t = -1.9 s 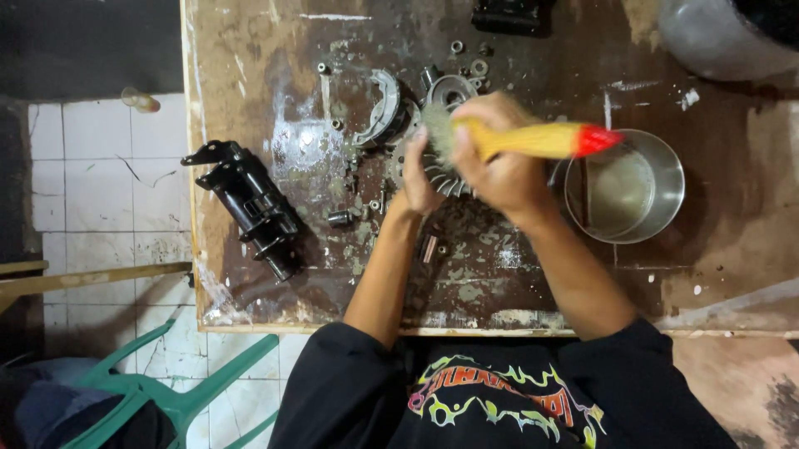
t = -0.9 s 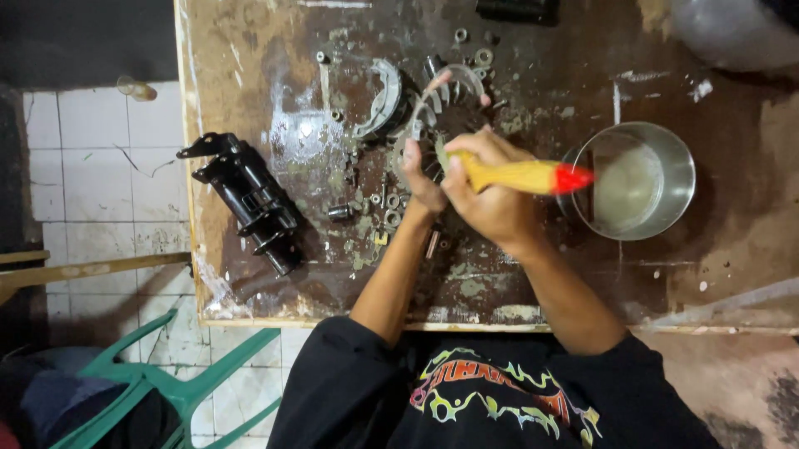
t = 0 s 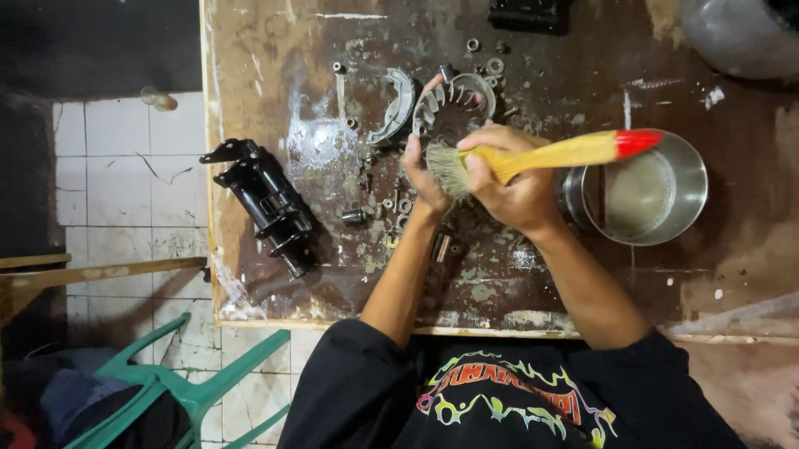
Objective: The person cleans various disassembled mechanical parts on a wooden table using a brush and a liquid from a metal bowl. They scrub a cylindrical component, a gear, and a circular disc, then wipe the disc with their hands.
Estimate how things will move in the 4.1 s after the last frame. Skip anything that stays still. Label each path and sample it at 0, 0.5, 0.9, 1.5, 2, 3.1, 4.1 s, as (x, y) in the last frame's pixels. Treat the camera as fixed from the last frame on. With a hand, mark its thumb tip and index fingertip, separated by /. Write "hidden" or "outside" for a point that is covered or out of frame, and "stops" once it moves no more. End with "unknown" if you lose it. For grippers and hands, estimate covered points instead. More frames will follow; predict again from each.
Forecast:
yellow paintbrush with red tip: (539, 157) (572, 152) (592, 123) (598, 162) (556, 110) (565, 146) (600, 82)
finned metal pulley disc: (454, 128) (475, 104) (484, 79) (487, 77) (473, 74) (465, 72) (477, 88)
left hand: (410, 138)/(441, 84) (438, 106)/(463, 41) (443, 82)/(473, 9) (456, 80)/(486, 7) (437, 60)/(478, 1) (408, 66)/outside (430, 38)/(499, 26)
right hand: (472, 157)/(468, 145) (495, 127)/(491, 117) (518, 93)/(516, 80) (516, 127)/(515, 107) (500, 84)/(506, 66) (504, 106)/(510, 92) (531, 39)/(536, 28)

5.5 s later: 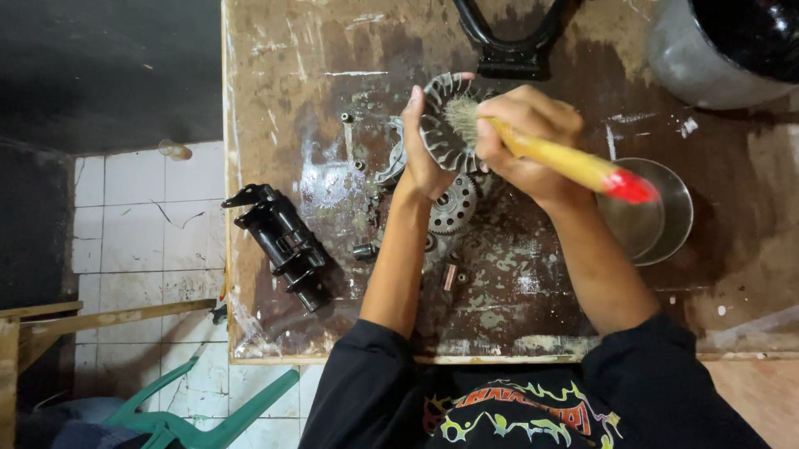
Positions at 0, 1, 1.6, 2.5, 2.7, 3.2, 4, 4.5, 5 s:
yellow paintbrush with red tip: (544, 152) (520, 123) (572, 108) (565, 133) (612, 115) (638, 80) (613, 67) (560, 110) (561, 102)
finned metal pulley disc: (462, 122) (469, 126) (474, 129) (467, 122) (473, 123) (481, 121) (484, 94) (474, 92) (471, 95)
left hand: (413, 85)/(472, 78) (432, 89)/(494, 90) (446, 123)/(484, 127) (446, 126)/(506, 65) (447, 125)/(503, 81) (447, 125)/(502, 93) (468, 95)/(469, 92) (465, 87)/(466, 79) (467, 85)/(469, 75)
right hand: (480, 119)/(485, 106) (459, 105)/(468, 101) (513, 88)/(518, 84) (494, 110)/(496, 107) (540, 69)/(537, 65) (562, 38)/(564, 33) (539, 53)/(549, 46) (504, 99)/(514, 76) (497, 91)/(505, 71)

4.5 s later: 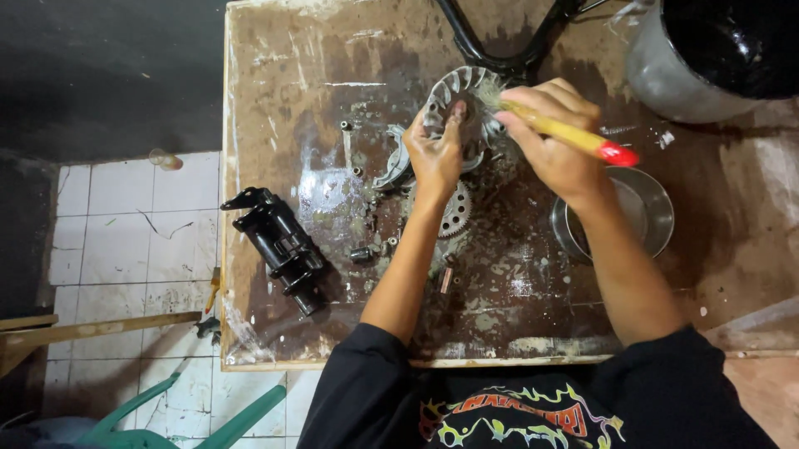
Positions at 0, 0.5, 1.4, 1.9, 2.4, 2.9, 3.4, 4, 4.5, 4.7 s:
yellow paintbrush with red tip: (549, 126) (550, 119) (491, 144) (527, 140) (557, 118) (616, 109) (582, 103) (571, 122) (540, 142) (522, 147)
finned metal pulley disc: (467, 112) (465, 115) (459, 118) (461, 118) (474, 115) (484, 113) (480, 122) (488, 138) (473, 119) (471, 118)
left hand: (459, 108)/(460, 101) (461, 106)/(462, 97) (407, 101)/(443, 60) (421, 99)/(453, 54) (439, 98)/(468, 57) (471, 98)/(477, 96) (476, 104)/(497, 94) (459, 103)/(502, 99) (432, 94)/(489, 69) (434, 96)/(481, 74)
right hand: (498, 116)/(507, 95) (491, 108)/(498, 91) (450, 139)/(453, 131) (466, 134)/(471, 124) (492, 105)/(496, 97) (551, 82)/(555, 73) (531, 96)/(523, 97) (509, 112)/(510, 108) (478, 128)/(483, 121) (490, 120)/(496, 115)

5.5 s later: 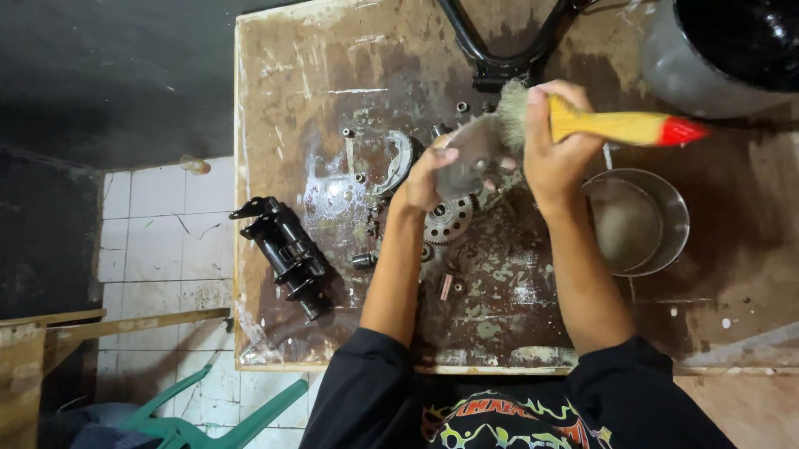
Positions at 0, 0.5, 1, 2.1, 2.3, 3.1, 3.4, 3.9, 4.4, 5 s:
yellow paintbrush with red tip: (594, 123) (557, 137) (483, 194) (759, 207) (681, 177) (542, 92) (480, 158) (489, 142) (495, 153) (513, 131)
finned metal pulley disc: (474, 157) (470, 133) (463, 89) (457, 111) (456, 125) (469, 128) (464, 126) (457, 118) (446, 112) (464, 127)
left hand: (456, 151)/(499, 122) (460, 133)/(477, 104) (429, 110)/(449, 96) (415, 114)/(447, 94) (400, 116)/(466, 87) (417, 108)/(454, 66) (424, 103)/(465, 70) (411, 91)/(458, 61) (436, 107)/(443, 81) (421, 107)/(451, 121)
right hand: (535, 95)/(540, 90) (525, 95)/(533, 98) (465, 160)/(479, 151) (717, 180)/(701, 168) (637, 166)/(653, 147) (477, 104)/(480, 98) (443, 139)/(450, 130) (453, 123)/(460, 114) (457, 133)/(464, 124) (446, 134)/(454, 119)

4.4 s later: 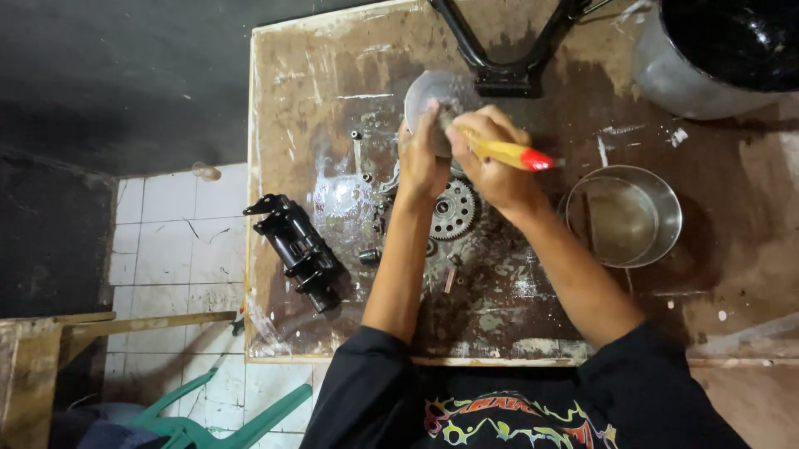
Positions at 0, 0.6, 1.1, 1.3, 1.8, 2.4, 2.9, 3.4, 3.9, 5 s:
yellow paintbrush with red tip: (489, 147) (506, 125) (479, 191) (556, 108) (545, 70) (538, 104) (504, 110) (496, 138) (537, 76) (463, 187)
finned metal pulley disc: (443, 114) (460, 127) (434, 92) (452, 112) (463, 128) (442, 118) (455, 143) (432, 123) (440, 130) (458, 124)
left hand: (434, 108)/(440, 85) (421, 107)/(449, 122) (399, 98)/(420, 92) (421, 105)/(443, 101) (414, 111)/(441, 132) (403, 107)/(436, 97) (401, 123)/(420, 162) (392, 112)/(420, 122) (397, 120)/(422, 120) (412, 118)/(439, 133)
right hand: (454, 129)/(461, 120) (444, 129)/(451, 115) (432, 172)/(446, 159) (485, 105)/(488, 98) (474, 72)/(479, 68) (473, 99)/(481, 94) (445, 105)/(451, 95) (455, 108)/(466, 100) (478, 77)/(485, 78) (437, 147)/(451, 134)

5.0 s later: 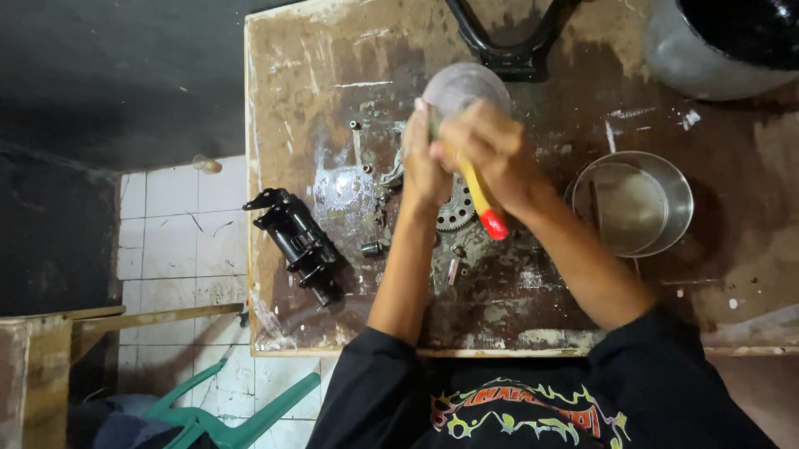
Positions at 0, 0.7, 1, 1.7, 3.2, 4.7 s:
yellow paintbrush with red tip: (469, 176) (537, 118) (472, 187) (516, 139) (623, 93) (563, 124)
finned metal pulley disc: (466, 109) (441, 106) (444, 117) (451, 119) (436, 131) (465, 155)
left hand: (418, 104)/(446, 118) (403, 83)/(432, 91) (423, 84)/(428, 85) (412, 93)/(455, 72) (436, 114)/(454, 113) (429, 106)/(492, 101)
right hand: (442, 134)/(456, 121) (482, 97)/(491, 90) (432, 169)/(443, 155) (467, 126)/(468, 113) (548, 101)/(552, 95) (490, 137)/(484, 117)

